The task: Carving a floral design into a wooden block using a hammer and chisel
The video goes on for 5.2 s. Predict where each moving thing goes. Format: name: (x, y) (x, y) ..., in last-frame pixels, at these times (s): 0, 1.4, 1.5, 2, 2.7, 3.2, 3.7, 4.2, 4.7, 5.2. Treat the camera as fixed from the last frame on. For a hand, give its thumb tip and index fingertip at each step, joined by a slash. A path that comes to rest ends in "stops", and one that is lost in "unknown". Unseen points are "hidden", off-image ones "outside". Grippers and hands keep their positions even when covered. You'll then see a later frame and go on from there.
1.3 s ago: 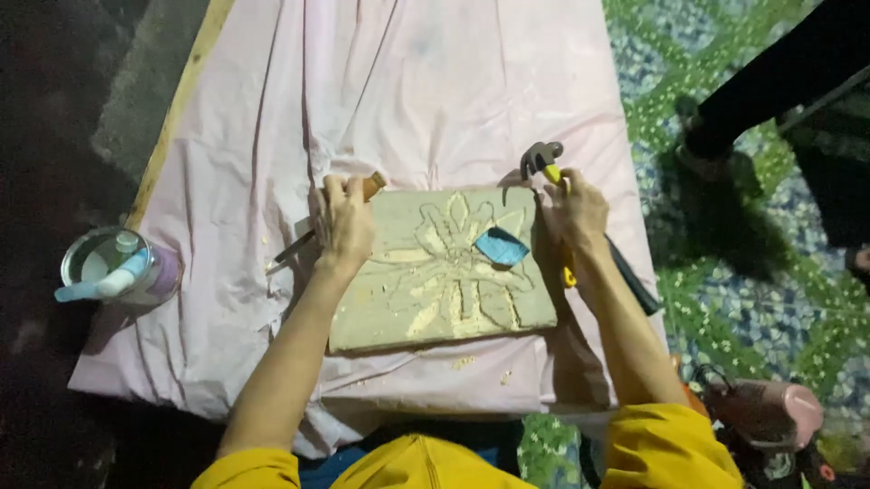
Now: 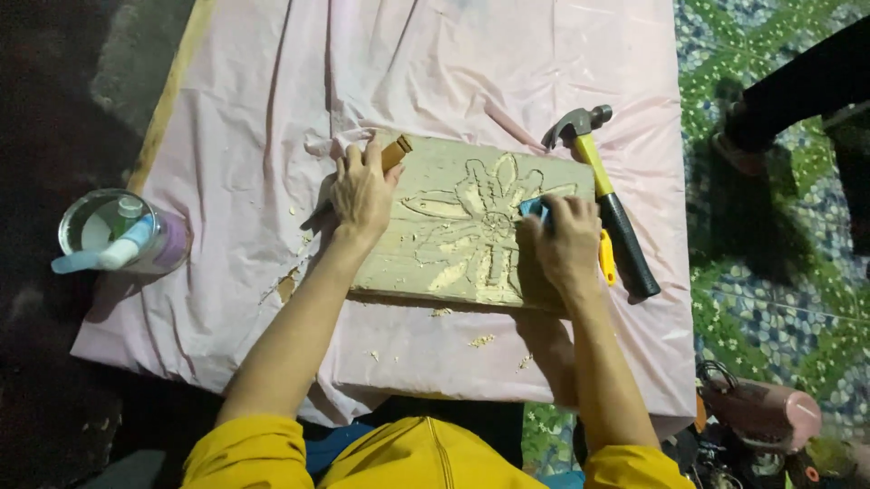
chisel with wooden handle: (356, 182) (322, 173) stops
small piece of blue sandpaper: (536, 208) (472, 273) (466, 274) (471, 276) (460, 281) (449, 291) (439, 317) (461, 278) (489, 251) (459, 285)
left hand: (400, 170)/(378, 151) (416, 188)/(398, 152) (417, 188)/(396, 154) (419, 186)/(397, 164) stops
right hand: (526, 219)/(542, 199) (470, 268)/(466, 263) (459, 275)/(455, 276) (469, 274)/(462, 272) (459, 278)/(448, 280) (454, 287)/(443, 290) (428, 315)/(418, 316) (455, 273)/(449, 271) (489, 255)/(480, 250) (452, 285)/(449, 287)

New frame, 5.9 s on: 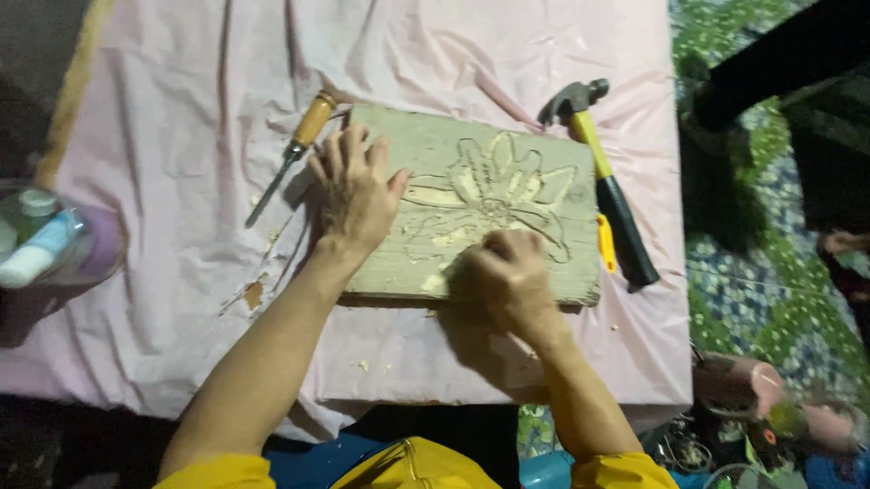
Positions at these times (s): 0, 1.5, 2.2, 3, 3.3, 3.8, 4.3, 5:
small piece of blue sandpaper: (478, 254) (440, 290) (445, 278) (453, 279) (468, 270) (462, 268) (473, 257) (447, 290)
right hand: (471, 260)/(466, 261) (445, 290)/(439, 281) (454, 282)/(442, 272) (459, 281)/(451, 273) (477, 271)/(467, 265) (471, 269)/(461, 262) (481, 264)/(474, 253) (455, 288)/(445, 287)

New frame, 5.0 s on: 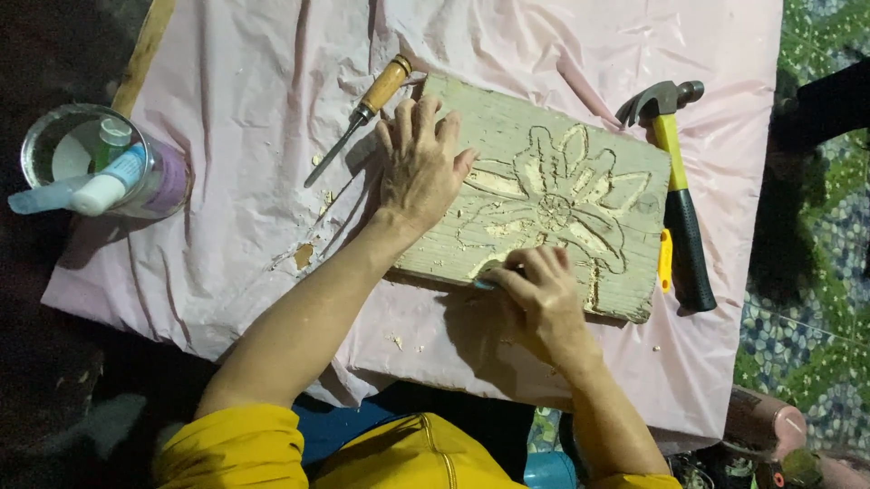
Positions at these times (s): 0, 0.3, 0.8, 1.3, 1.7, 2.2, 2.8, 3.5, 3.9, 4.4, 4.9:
small piece of blue sandpaper: (493, 281) (492, 280) (493, 279) (508, 270) (538, 255) (500, 271) (497, 274) (499, 276) (574, 230) (561, 237) (529, 248)
left hand: (471, 154)/(452, 123) (470, 154)/(451, 123) (471, 153)/(453, 122) (472, 154)/(452, 122) (471, 153)/(449, 122) (472, 154)/(451, 123) (472, 154)/(452, 123) (476, 154)/(454, 121) (467, 152)/(448, 126) (516, 224)/(519, 216) (509, 204)/(508, 196)
right hand: (502, 281)/(492, 278) (496, 279)/(489, 279) (495, 279)/(492, 278) (509, 272)/(506, 270) (538, 259)/(529, 250) (499, 278)/(491, 271) (501, 276)/(492, 269) (501, 274)/(495, 263) (579, 242)/(566, 229) (561, 247)/(551, 238) (534, 252)/(529, 246)

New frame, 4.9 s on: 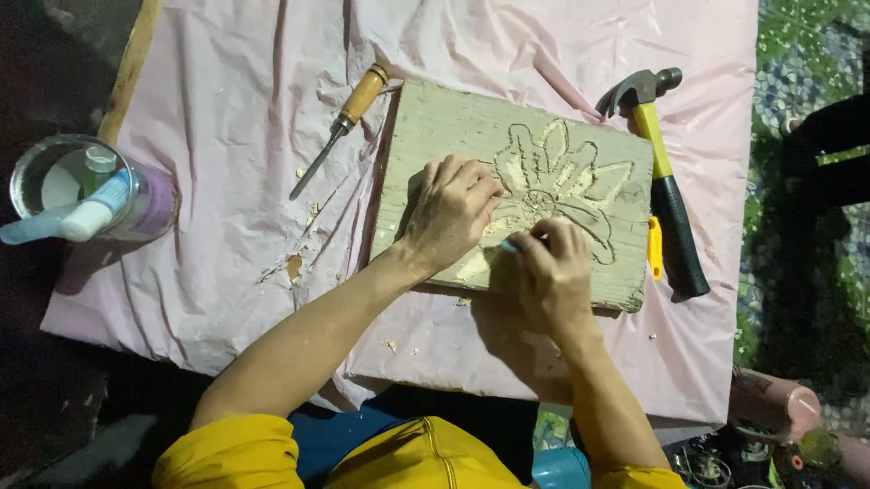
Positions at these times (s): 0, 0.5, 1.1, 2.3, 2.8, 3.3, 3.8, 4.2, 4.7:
small piece of blue sandpaper: (517, 244) (531, 239) (503, 252) (510, 244) (519, 220) (486, 237) (498, 233) (505, 230) (490, 237)
left hand: (494, 202)/(493, 195) (492, 201)/(491, 196) (493, 203)/(492, 196) (438, 150)/(433, 132) stops
right hand: (522, 249)/(516, 242) (539, 244)/(529, 236) (500, 263)/(496, 258) (516, 250)/(503, 238) (533, 221)/(523, 224) (494, 241)/(484, 235) (508, 235)/(500, 230) (512, 237)/(509, 227) (497, 237)/(491, 234)

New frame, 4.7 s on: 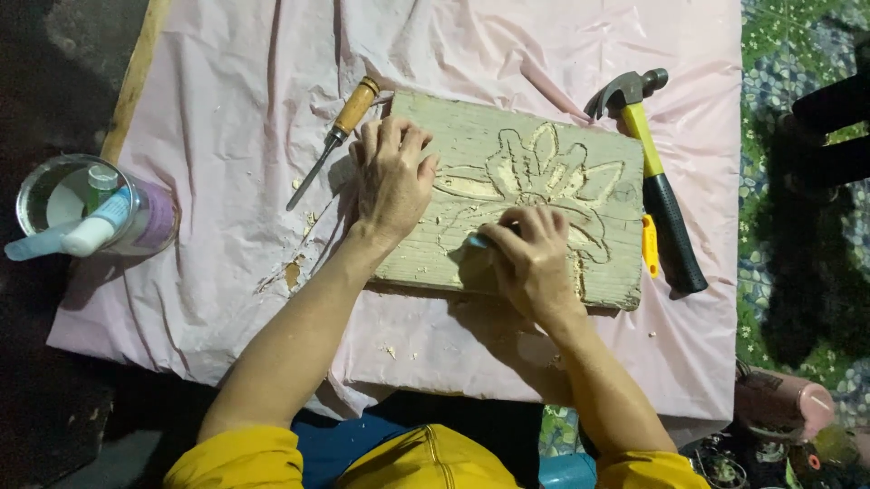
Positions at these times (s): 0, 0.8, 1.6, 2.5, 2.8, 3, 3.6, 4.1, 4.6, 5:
small piece of blue sandpaper: (484, 239) (505, 229) (493, 240) (516, 221) (541, 213) (485, 236) (512, 221) (489, 236) (501, 231) (503, 228)
right hand: (491, 239)/(485, 236) (515, 236)/(507, 227) (503, 242)/(493, 237) (513, 227)/(514, 220) (550, 219)/(538, 214) (497, 241)/(486, 235) (515, 230)/(512, 225) (498, 244)/(488, 235) (503, 236)/(498, 237) (505, 235)/(498, 230)

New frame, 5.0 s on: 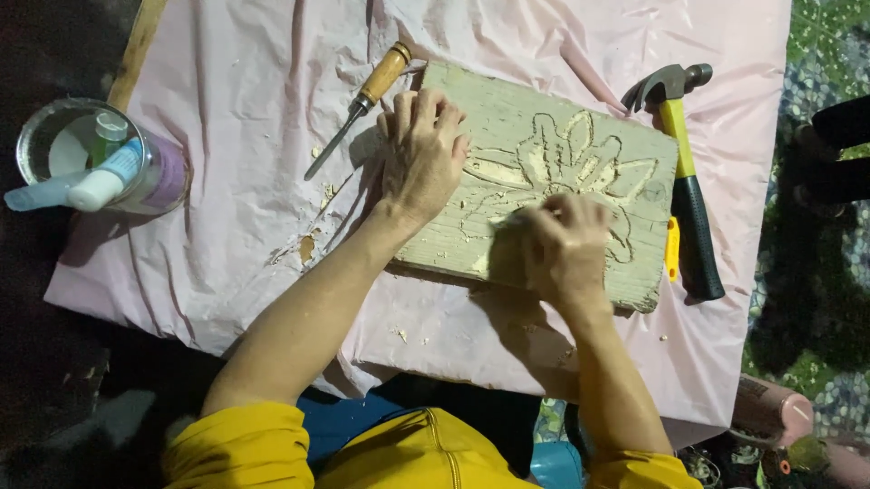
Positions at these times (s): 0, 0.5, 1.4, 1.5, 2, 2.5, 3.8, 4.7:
small piece of blue sandpaper: (527, 217) (538, 212) (517, 225) (538, 214) (519, 224) (637, 195) (629, 207) (592, 237)
left hand: (463, 140)/(459, 123) (462, 139)/(458, 120) (465, 135)/(458, 115) (467, 136)/(459, 115) (466, 135)/(459, 117) (464, 130)/(466, 125) (503, 215)/(513, 203) (493, 280)/(462, 287)
right hand: (528, 225)/(522, 220) (544, 228)/(535, 214) (518, 224)/(520, 218) (542, 216)/(539, 215) (510, 224)/(518, 213) (635, 203)/(623, 191) (623, 212)/(621, 197) (584, 240)/(582, 225)

